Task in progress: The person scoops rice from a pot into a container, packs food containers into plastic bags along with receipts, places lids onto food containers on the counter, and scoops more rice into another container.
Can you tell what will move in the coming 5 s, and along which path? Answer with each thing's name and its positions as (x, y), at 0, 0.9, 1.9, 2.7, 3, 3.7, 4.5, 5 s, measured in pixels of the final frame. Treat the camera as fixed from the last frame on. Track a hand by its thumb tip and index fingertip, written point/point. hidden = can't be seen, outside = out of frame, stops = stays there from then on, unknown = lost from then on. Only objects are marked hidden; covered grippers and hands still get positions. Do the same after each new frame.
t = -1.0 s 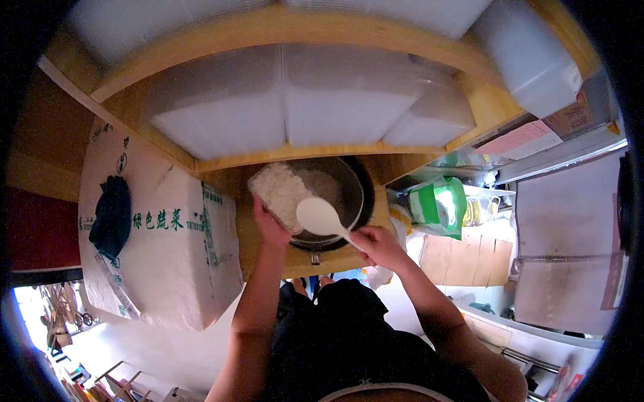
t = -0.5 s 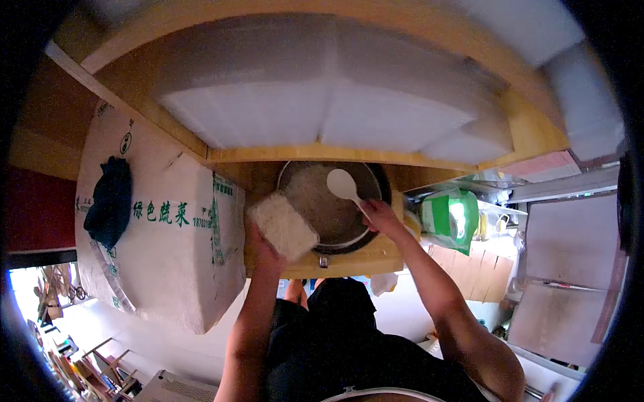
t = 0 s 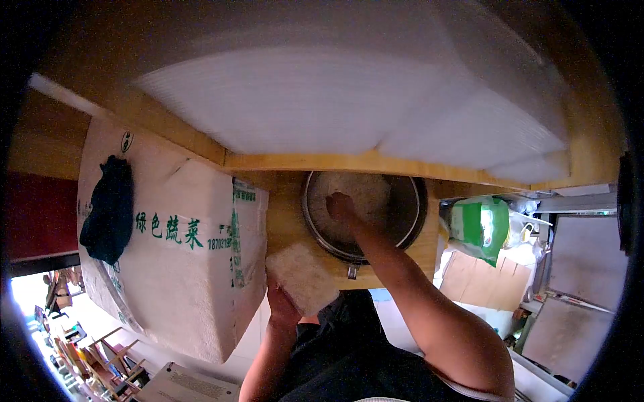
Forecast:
clear plastic container of rice: (302, 278) (329, 216) (343, 228) (210, 303) (159, 302) (153, 306) stops
white rice paddle: (388, 218) (395, 278) (395, 248) (356, 225) (274, 219) (466, 251) (568, 196) outside
left hand: (273, 269)/(297, 257) (288, 214)/(325, 190) (305, 227)/(342, 202) (153, 313)/(186, 281) (103, 307)/(128, 287) (460, 255)/(477, 234) (557, 151)/(570, 136) outside
right hand: (326, 199)/(329, 196) (420, 293)/(412, 306) (433, 273)/(420, 279) (387, 292)/(367, 288) (322, 283)/(310, 277) (459, 286)/(458, 282) (548, 245)/(552, 227) (577, 143)/(578, 106)

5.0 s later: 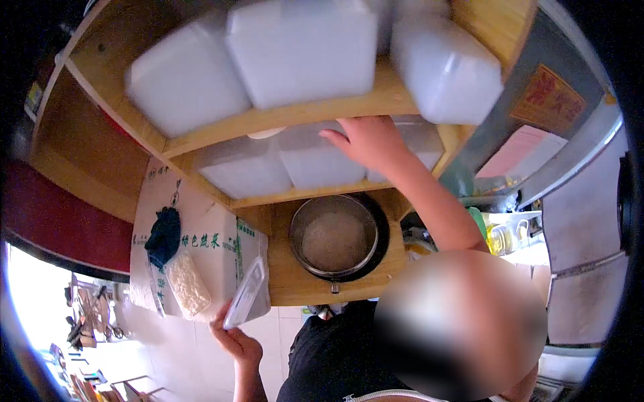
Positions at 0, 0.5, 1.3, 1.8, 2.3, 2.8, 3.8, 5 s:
clear plastic container of rice: (188, 285) (188, 285) (188, 285) (188, 285) (194, 296) (188, 300) (294, 322) (249, 337)
clear plastic container lid: (245, 293) (225, 366) (175, 276) (176, 283) (186, 296) (185, 298) (281, 305) (244, 319)
round steel pot lid: hidden hidden (324, 239) (246, 291) stops
left hand: (226, 328)/(228, 321) (226, 374)/(220, 367) (195, 276)/(158, 293) (200, 287)/(159, 295) (211, 309)/(171, 289) (203, 305)/(169, 289) (248, 311)/(273, 300) (228, 312)/(244, 312)
right hand: (334, 141)/(331, 125) (338, 201)/(338, 186) (306, 245)/(306, 227) (170, 261)/(172, 258) (193, 288)/(175, 265) (191, 292)/(175, 263) (322, 272)/(306, 264) (254, 319)/(266, 308)

